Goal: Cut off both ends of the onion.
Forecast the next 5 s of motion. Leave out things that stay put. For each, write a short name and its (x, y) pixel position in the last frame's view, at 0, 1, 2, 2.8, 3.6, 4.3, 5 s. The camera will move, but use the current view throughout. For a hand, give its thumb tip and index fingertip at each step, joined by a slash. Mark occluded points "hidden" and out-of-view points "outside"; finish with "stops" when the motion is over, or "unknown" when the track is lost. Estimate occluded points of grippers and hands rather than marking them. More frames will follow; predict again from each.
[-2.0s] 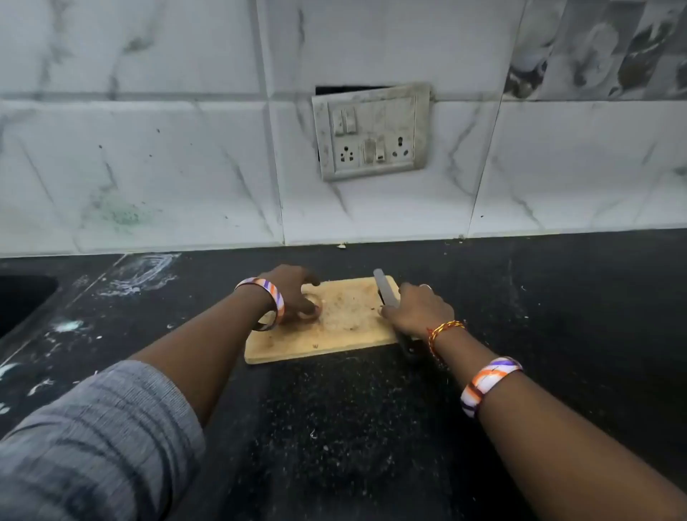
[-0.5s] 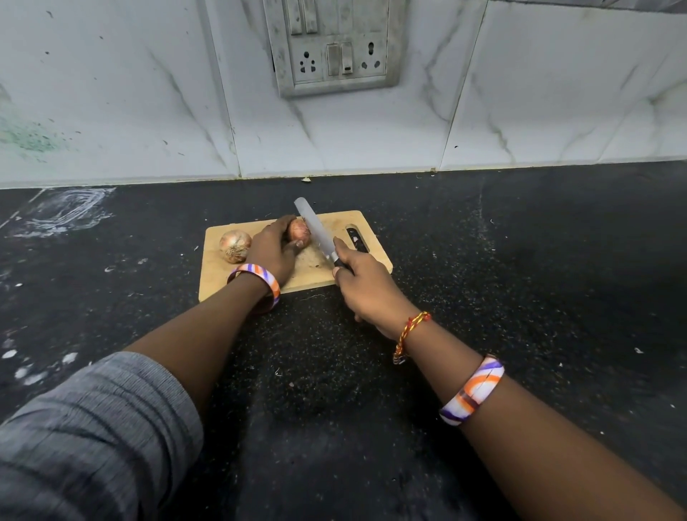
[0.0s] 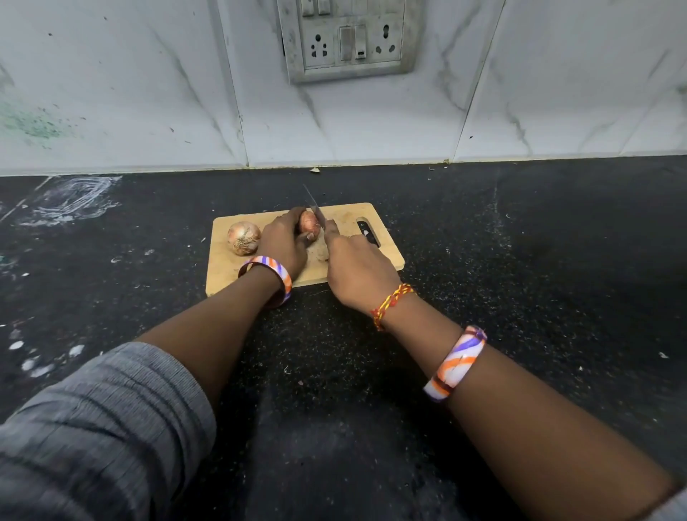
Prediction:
black-handled knife: (324, 223) (323, 220) (348, 231) (344, 240) (318, 232) (335, 233) (336, 240)
left hand: (305, 234)/(303, 208) (302, 234)/(303, 206) (308, 217)/(292, 216) (313, 241)/(300, 210) (307, 235)/(299, 213) stops
right hand: (338, 257)/(328, 211) (329, 251)/(327, 218) (363, 261)/(350, 215) (354, 267)/(344, 224) (331, 265)/(321, 221) (344, 255)/(336, 216) (354, 251)/(324, 222)

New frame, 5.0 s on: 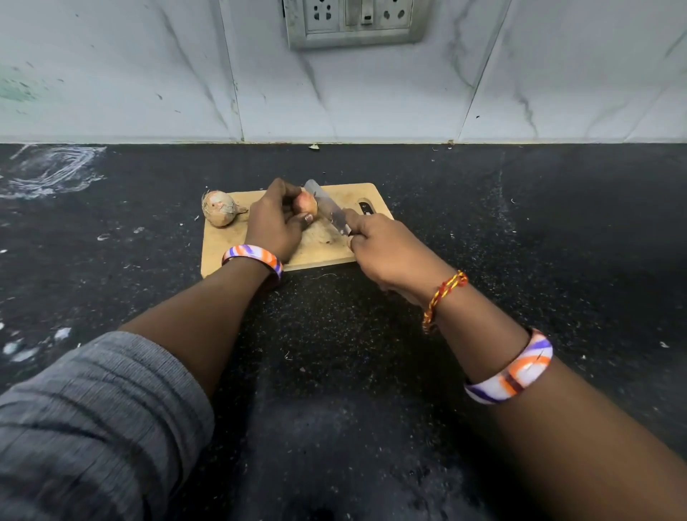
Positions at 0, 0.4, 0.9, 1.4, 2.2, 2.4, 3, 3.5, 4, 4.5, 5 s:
small red onion: (305, 204) (304, 202) (306, 201) (298, 200) (291, 199) (295, 201) (281, 191) (297, 202) (280, 192) (295, 200) (270, 186)
black-handled knife: (340, 221) (334, 218) (330, 217) (316, 217) (309, 203) (316, 227) (338, 213) (329, 218) (333, 221) (313, 224) (328, 213)
left hand: (307, 213)/(298, 192) (307, 211)/(297, 190) (306, 210)/(300, 189) (302, 211)/(287, 191) (291, 207)/(284, 182) (293, 209)/(287, 182) (285, 194)/(274, 173) (300, 196)/(286, 187) (267, 172)/(268, 183) (289, 189)/(285, 185) (243, 164)/(263, 186)
right hand: (359, 233)/(328, 202) (349, 237)/(335, 197) (344, 244)/(330, 203) (330, 256)/(322, 206) (314, 249)/(315, 190) (317, 281)/(319, 214) (347, 267)/(347, 201) (342, 259)/(331, 208) (348, 268)/(338, 209) (323, 269)/(319, 214) (343, 266)/(332, 201)

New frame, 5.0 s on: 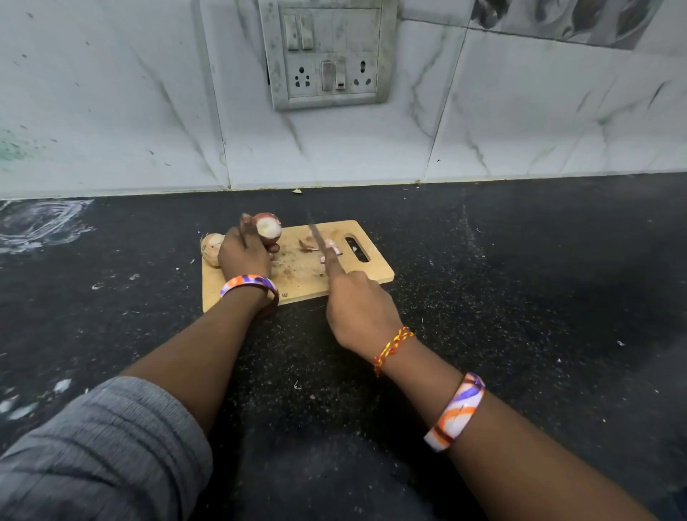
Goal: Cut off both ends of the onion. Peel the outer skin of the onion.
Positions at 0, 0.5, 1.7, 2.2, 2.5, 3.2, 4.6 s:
small red onion: (266, 228) (275, 230) (285, 232) (287, 227) (299, 238) stops
black-handled knife: (324, 248) (361, 242) (367, 246) (372, 256) stops
left hand: (242, 209)/(259, 228) (256, 213)/(264, 219) (275, 225)/(276, 218) (273, 227)/(281, 217) (286, 234)/(287, 236) (283, 237)/(282, 235) (290, 243)/(289, 237)
right hand: (340, 296)/(326, 238) (378, 278)/(369, 230) (374, 272)/(371, 242) (286, 239)/(287, 221) (294, 248)/(299, 229) (294, 253)/(299, 236) (302, 242)/(298, 229)

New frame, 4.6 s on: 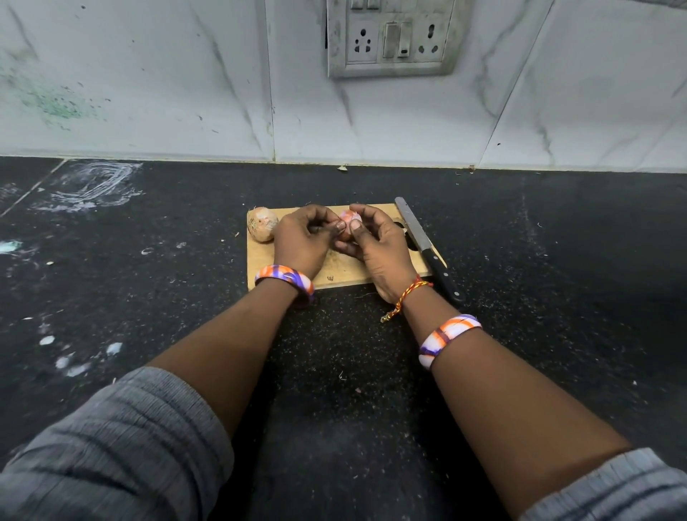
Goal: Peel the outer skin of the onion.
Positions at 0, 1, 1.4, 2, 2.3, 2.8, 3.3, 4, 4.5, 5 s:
left hand: (338, 224)/(337, 218) (330, 219)/(332, 223) (329, 221)/(329, 226) (343, 221)/(338, 213) (330, 218)/(332, 217) (311, 214)/(315, 214) (347, 226)/(353, 210) (340, 226)/(338, 225) (328, 225)/(337, 216) (331, 218)/(336, 214)
right hand: (350, 224)/(347, 210) (340, 241)/(343, 213) (339, 244)/(341, 215) (344, 235)/(351, 214) (339, 237)/(343, 218) (344, 229)/(350, 221) (356, 215)/(339, 215) (351, 216)/(339, 214) (352, 215)/(344, 214) (351, 220)/(352, 211)

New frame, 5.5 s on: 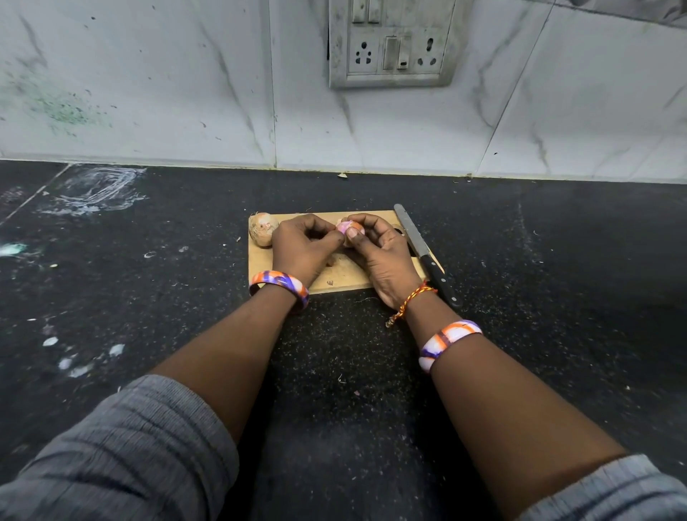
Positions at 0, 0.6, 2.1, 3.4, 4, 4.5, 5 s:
left hand: (339, 233)/(340, 234) (344, 231)/(343, 226) (339, 226)/(332, 236) (340, 226)/(335, 222) (343, 229)/(339, 226) (333, 229)/(334, 226) (332, 224)/(327, 229)
right hand: (343, 232)/(346, 220) (345, 229)/(348, 219) (341, 232)/(345, 223) (347, 227)/(348, 216) (349, 228)/(352, 215) (335, 245)/(331, 220) (340, 242)/(335, 219)

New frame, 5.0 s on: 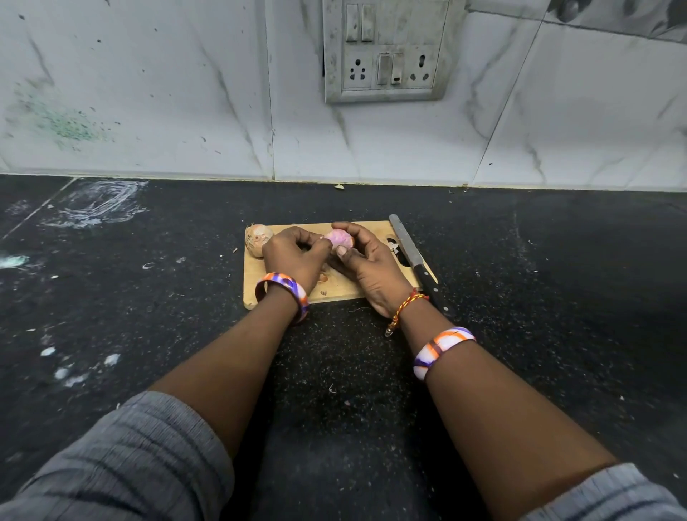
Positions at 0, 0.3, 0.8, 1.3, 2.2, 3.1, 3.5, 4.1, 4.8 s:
small red onion: (339, 242) (339, 236) (343, 242) (348, 229) (342, 240) (350, 234) (346, 235) (343, 235) (331, 242)
left hand: (326, 235)/(321, 240) (307, 229)/(316, 234) (322, 235)/(323, 229) (319, 218)/(323, 243) (324, 240)/(326, 227) (333, 237)/(335, 224) (333, 242)/(332, 236) (330, 238)/(335, 217) (321, 232)/(324, 227)
right hand: (334, 252)/(329, 229) (336, 247)/(340, 223) (336, 248)/(334, 228) (356, 229)/(355, 219) (343, 244)/(350, 229) (346, 243)/(347, 219) (345, 241)/(345, 220) (357, 217)/(338, 234) (329, 230)/(327, 242)

